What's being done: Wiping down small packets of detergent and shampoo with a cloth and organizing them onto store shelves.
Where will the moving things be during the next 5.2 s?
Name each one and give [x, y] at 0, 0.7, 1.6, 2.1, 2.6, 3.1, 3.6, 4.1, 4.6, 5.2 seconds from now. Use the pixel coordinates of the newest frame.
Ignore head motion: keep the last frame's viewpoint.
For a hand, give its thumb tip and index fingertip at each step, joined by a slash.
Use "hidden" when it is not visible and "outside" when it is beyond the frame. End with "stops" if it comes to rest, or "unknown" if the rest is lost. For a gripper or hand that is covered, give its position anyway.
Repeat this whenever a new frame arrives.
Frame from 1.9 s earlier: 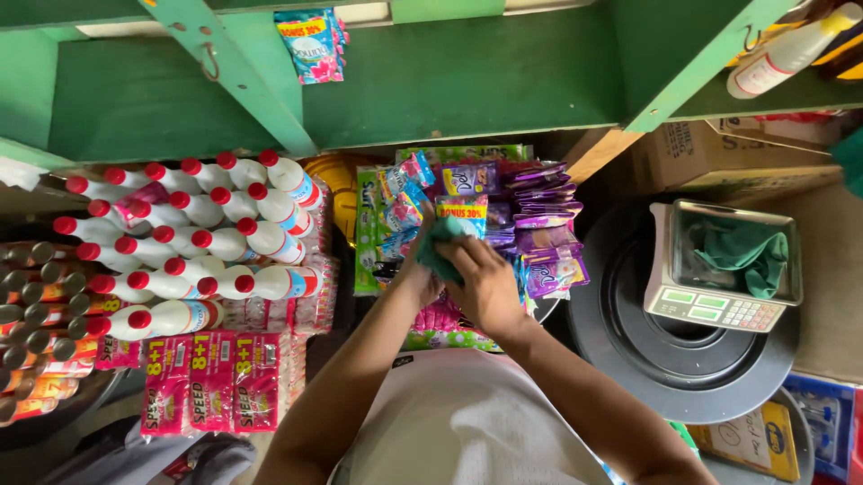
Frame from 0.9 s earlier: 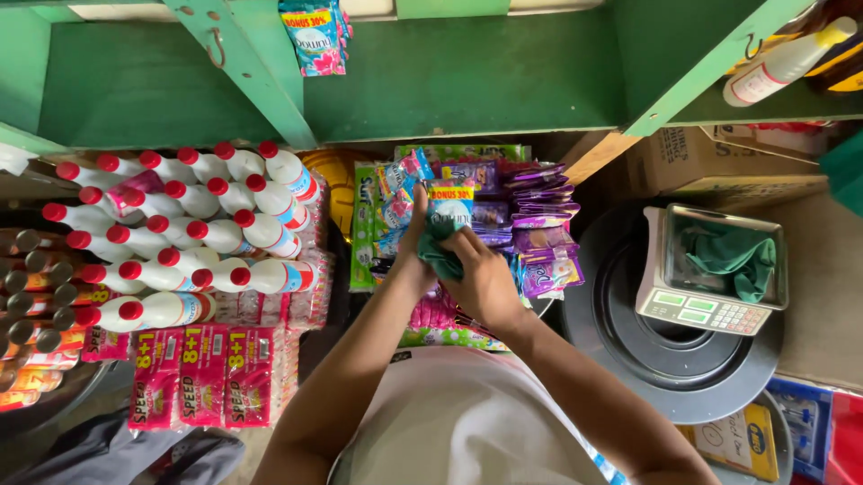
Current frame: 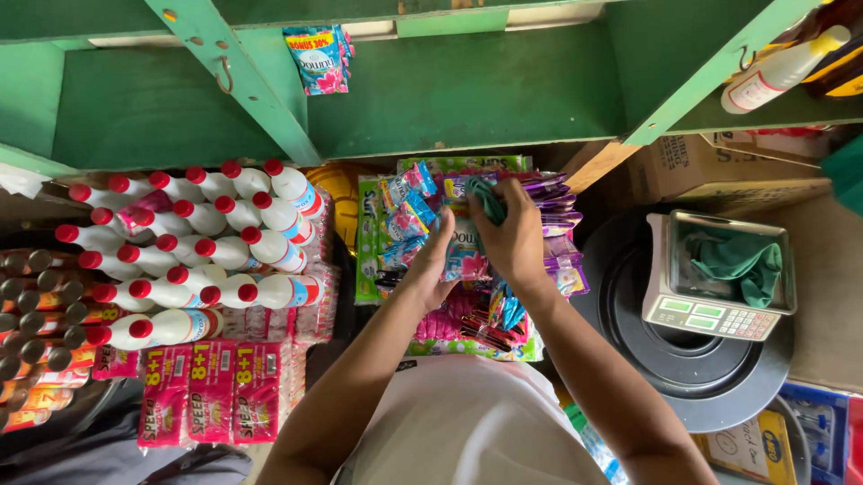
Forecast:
green wiping cloth: [485, 201] [456, 267] [492, 246] [499, 214] [492, 209] [486, 211] [452, 226] [452, 218] [509, 230] [477, 229]
bundle of blue Downy sachets: [462, 248] [459, 229] [449, 240] [460, 250] [452, 244] [448, 234] [438, 208] [434, 215] [425, 194] [442, 222]
left hand: [441, 211]/[467, 210] [431, 215]/[456, 208] [416, 215]/[473, 219] [453, 232]/[484, 237] [437, 221]/[477, 219] [426, 214]/[471, 210] [424, 197]/[458, 204] [426, 205]/[457, 204] [451, 218]/[437, 190] [453, 229]/[432, 194]
right hand: [470, 204]/[491, 200] [457, 285]/[465, 268] [484, 257]/[494, 250] [485, 221]/[502, 220] [479, 215]/[499, 213] [475, 211]/[494, 215] [456, 252]/[459, 226] [452, 236]/[457, 217] [512, 222]/[512, 220] [486, 244]/[482, 223]

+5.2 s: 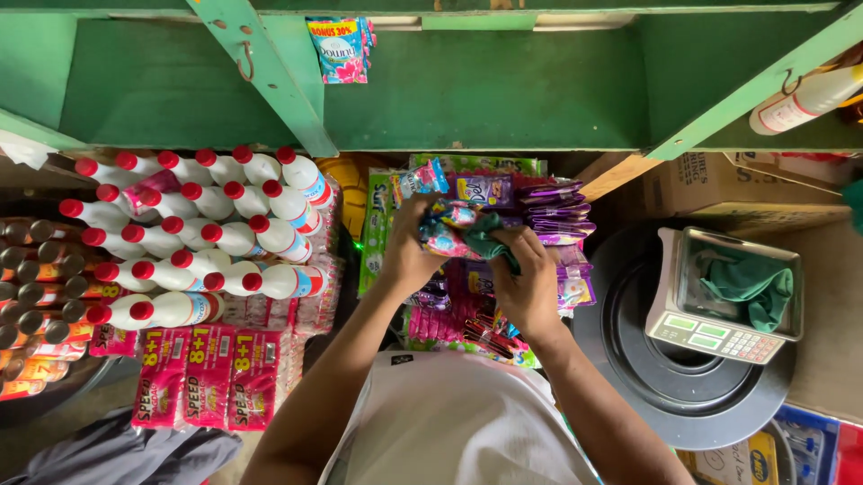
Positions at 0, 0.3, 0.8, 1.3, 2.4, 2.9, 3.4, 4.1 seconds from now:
green wiping cloth: [487, 240] [451, 239] [506, 255] [483, 256] [406, 116] [379, 106] [377, 92] [477, 189]
bundle of blue Downy sachets: [450, 229] [478, 222] [424, 211] [431, 241] [364, 109] [346, 92] [346, 72] [332, 78]
left hand: [460, 237]/[442, 201] [468, 244]/[453, 208] [439, 214]/[431, 192] [421, 227]/[410, 212] [376, 150]/[343, 121] [360, 118]/[343, 98] [354, 95]/[336, 90] [385, 142]/[361, 117]
right hand: [495, 255]/[492, 234] [469, 264]/[460, 238] [523, 237]/[509, 238] [463, 250]/[466, 244] [373, 120]/[388, 107] [359, 109]/[363, 103] [349, 98]/[363, 93] [455, 179]/[463, 183]

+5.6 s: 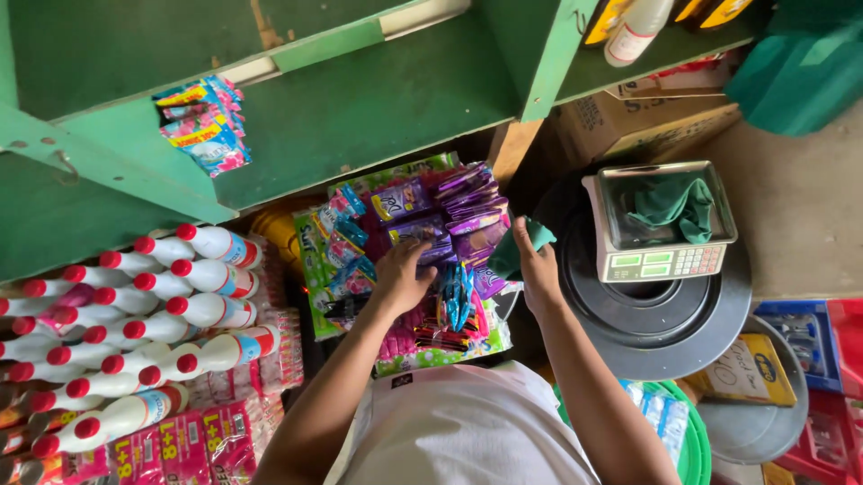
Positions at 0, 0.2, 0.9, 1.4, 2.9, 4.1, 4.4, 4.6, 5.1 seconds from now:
green wiping cloth: [520, 245] [524, 251] [484, 230] [307, 293] [338, 261] [369, 248] [346, 256] [336, 284] [337, 276]
bundle of blue Downy sachets: [456, 294] [456, 294] [417, 264] [307, 253] [332, 220] [329, 240] [346, 244] [340, 235] [336, 229]
left hand: [434, 271]/[428, 242] [430, 263]/[422, 238] [408, 279]/[400, 246] [269, 259]/[314, 248] [294, 237]/[332, 214] [304, 225]/[339, 214] [332, 232]/[359, 223] [309, 225]/[346, 220] [299, 220]/[352, 229]
right hand: [523, 221]/[512, 233] [525, 226]/[513, 237] [479, 218]/[479, 218] [325, 309]/[300, 278] [344, 277]/[339, 248] [360, 262]/[371, 250] [352, 268]/[357, 249] [350, 308]/[342, 278] [353, 292]/[348, 261]

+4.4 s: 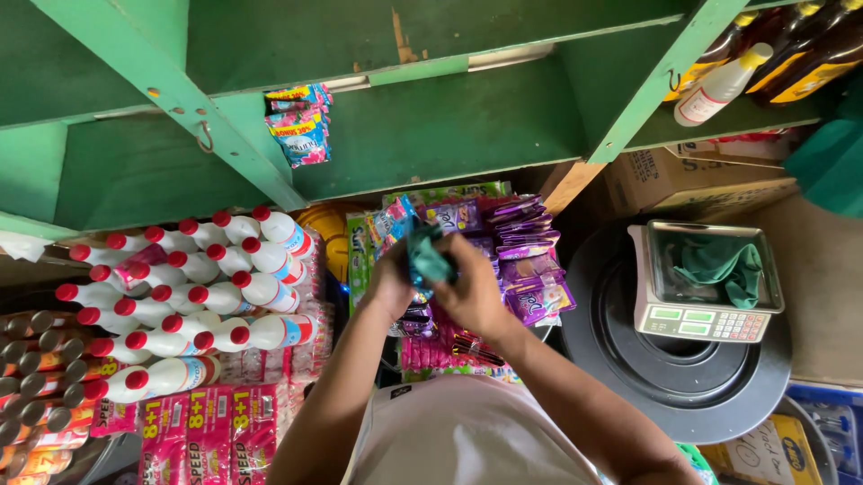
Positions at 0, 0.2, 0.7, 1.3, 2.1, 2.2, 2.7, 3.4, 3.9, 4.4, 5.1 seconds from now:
green wiping cloth: [429, 256] [411, 280] [414, 273] [430, 253] [432, 251] [441, 276] [453, 296] [376, 165] [333, 146] [340, 146] [426, 199]
bundle of blue Downy sachets: [415, 249] [414, 239] [414, 232] [411, 258] [397, 250] [394, 247] [417, 230] [336, 165] [294, 132] [299, 140] [297, 145]
left hand: [404, 235]/[428, 233] [388, 225]/[421, 227] [384, 218]/[427, 235] [403, 226]/[426, 231] [383, 224]/[425, 218] [372, 227]/[412, 220] [396, 247]/[412, 232] [356, 208]/[346, 187] [346, 183]/[328, 163] [352, 187]/[321, 171] [358, 202]/[314, 172]
right hand: [431, 268]/[441, 251] [419, 305]/[419, 276] [424, 291]/[428, 262] [427, 273]/[437, 246] [435, 264]/[447, 248] [432, 279]/[443, 267] [439, 277]/[438, 263] [344, 176]/[352, 159] [301, 149]/[313, 120] [309, 150]/[331, 133] [415, 193]/[417, 177]

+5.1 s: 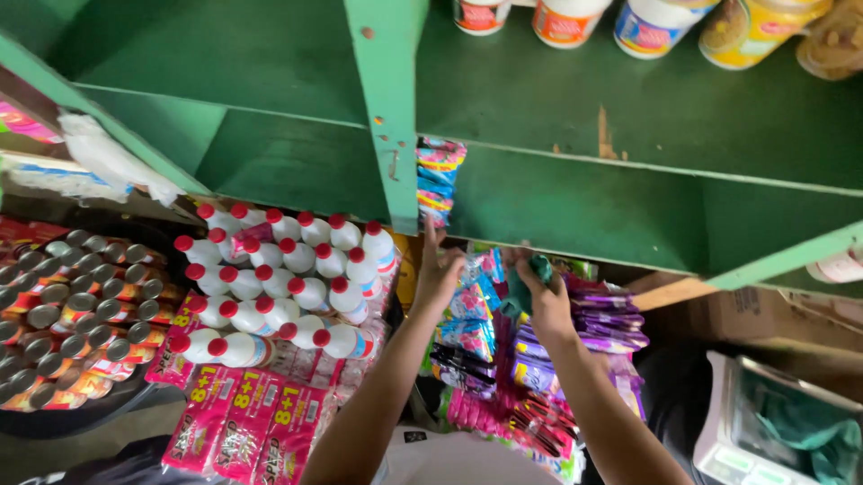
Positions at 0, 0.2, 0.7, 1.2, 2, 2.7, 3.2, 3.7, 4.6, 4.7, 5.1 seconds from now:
green wiping cloth: [527, 280] [562, 352] [633, 418] [594, 417] [545, 360] [538, 336] [562, 340] [564, 321] [534, 360] [553, 342] [530, 366]
bundle of blue Downy sachets: [434, 199] [441, 207] [445, 217] stops
bundle of blue Downy sachets: [467, 335] [467, 335] [467, 335] [468, 348] [478, 320] [518, 350] [543, 358] [542, 333] [541, 305] stops
left hand: [459, 262]/[425, 220] [463, 253]/[431, 214] [469, 262]/[430, 231] [469, 355]/[449, 326] [458, 317]/[464, 316] [500, 332]/[511, 308] [533, 331]/[539, 307] [524, 311]/[536, 289] [527, 322]/[522, 285] [530, 329]/[527, 296] [509, 309]/[517, 280]
right hand: [520, 272]/[524, 256] [568, 324]/[550, 311] [671, 403]/[650, 387] [608, 407]/[593, 399] [558, 354]/[549, 348] [536, 359]/[538, 327] [553, 357]/[566, 330] [556, 340]/[570, 316] [536, 363]/[547, 342] [547, 358]/[561, 333] [539, 378]/[551, 351]

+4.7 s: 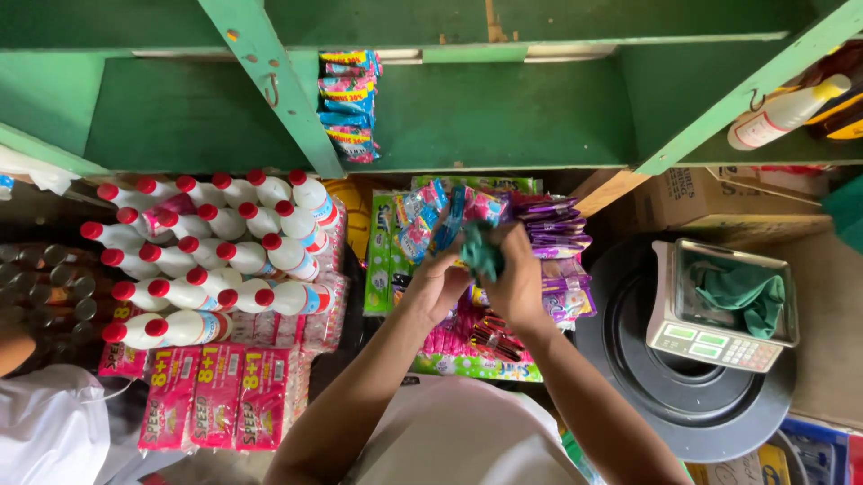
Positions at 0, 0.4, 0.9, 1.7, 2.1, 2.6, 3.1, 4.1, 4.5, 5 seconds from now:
green wiping cloth: [481, 252] [464, 279] [475, 269] [483, 252] [475, 274] [462, 295] [430, 298] [448, 254] [487, 225] [512, 173]
bundle of blue Downy sachets: [469, 220] [463, 218] [473, 224] [466, 273] [459, 251] [453, 251] [421, 245] [383, 212] [450, 207] [487, 144]
left hand: [459, 243]/[457, 214] [431, 226]/[441, 198] [437, 229]/[453, 212] [447, 239]/[474, 233] [437, 227]/[473, 233] [417, 225]/[460, 240] [403, 233]/[432, 236] [366, 189]/[416, 175] [414, 188]/[445, 191] [439, 149]/[451, 169]
right hand: [479, 269]/[486, 241] [476, 289]/[481, 260] [483, 278]/[494, 249] [474, 271]/[485, 241] [489, 298]/[483, 263] [470, 312]/[468, 275] [447, 302]/[440, 267] [450, 251]/[448, 232] [466, 230]/[482, 182] [487, 149]/[484, 137]

